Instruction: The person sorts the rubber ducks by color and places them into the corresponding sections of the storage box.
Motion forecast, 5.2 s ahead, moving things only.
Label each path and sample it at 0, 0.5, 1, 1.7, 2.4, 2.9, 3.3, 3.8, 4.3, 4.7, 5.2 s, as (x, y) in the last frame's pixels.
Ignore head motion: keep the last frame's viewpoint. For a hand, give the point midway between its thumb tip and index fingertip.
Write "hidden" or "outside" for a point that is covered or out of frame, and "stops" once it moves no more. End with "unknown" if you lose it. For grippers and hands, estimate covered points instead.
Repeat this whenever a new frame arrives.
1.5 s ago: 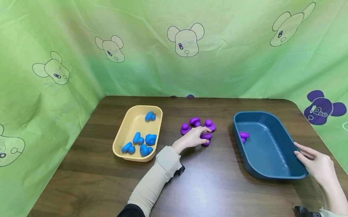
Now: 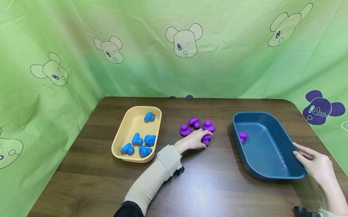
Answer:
purple rubber duck: (206, 139) (207, 138) (214, 136) (225, 138) (241, 145) (248, 150) (253, 152) (255, 154) (256, 164) stops
left hand: (218, 140) (220, 139) (227, 137) (239, 139) (255, 146) (262, 151) (267, 154) (270, 156) (267, 154) (253, 147) (239, 139)

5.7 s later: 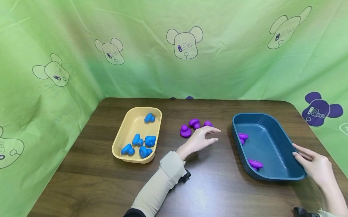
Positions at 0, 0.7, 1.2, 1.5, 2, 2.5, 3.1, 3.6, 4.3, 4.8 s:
purple rubber duck: (185, 131) (185, 131) (185, 131) (185, 131) (186, 131) (186, 131) (187, 131) (187, 134) (196, 131) (206, 130)
left hand: (228, 135) (213, 131) (206, 128) (201, 127) (197, 126) (195, 127) (195, 128) (195, 130) (205, 127) (215, 127)

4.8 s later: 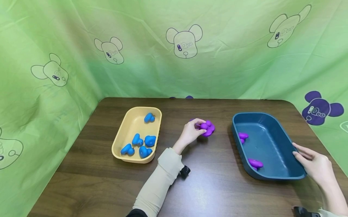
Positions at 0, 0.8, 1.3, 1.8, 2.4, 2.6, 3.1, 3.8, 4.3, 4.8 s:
purple rubber duck: (206, 130) (224, 133) (235, 136) (244, 140) (250, 144) (252, 145) (255, 147) (249, 150) stops
left hand: (215, 126) (233, 129) (244, 132) (254, 136) (260, 140) (262, 141) (265, 144) (252, 138) (239, 131) (227, 125)

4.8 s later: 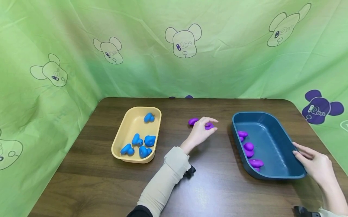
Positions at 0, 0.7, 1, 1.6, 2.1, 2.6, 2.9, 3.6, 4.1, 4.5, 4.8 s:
purple rubber duck: (193, 122) (193, 122) (193, 122) (195, 122) (195, 123) (196, 124) (195, 123) (195, 122) (196, 122) (197, 121) (200, 120)
left hand: (227, 125) (214, 121) (211, 122) (208, 122) (208, 123) (209, 124) (209, 124) (208, 124) (208, 122) (211, 120) (214, 120)

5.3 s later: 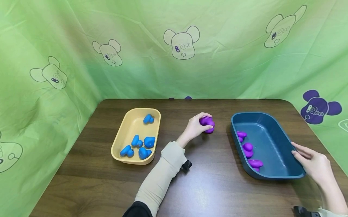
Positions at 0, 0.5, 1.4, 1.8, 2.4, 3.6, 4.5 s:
purple rubber duck: (207, 122) (217, 125) (237, 134) (246, 139) (254, 142) (263, 144) (263, 144)
left hand: (222, 121) (232, 125) (252, 134) (261, 139) (269, 144) (275, 146) (258, 140)

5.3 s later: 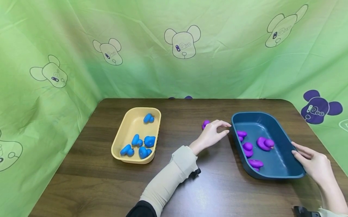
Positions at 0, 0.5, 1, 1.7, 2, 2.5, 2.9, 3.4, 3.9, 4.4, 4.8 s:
purple rubber duck: (206, 124) (206, 124) (206, 124) (208, 127) (209, 127) (208, 127) (209, 127) (208, 127) (208, 127) (211, 126) (214, 125)
left hand: (239, 128) (229, 125) (223, 124) (218, 123) (218, 122) (217, 123) (218, 123) (218, 123) (218, 124) (221, 123) (223, 123)

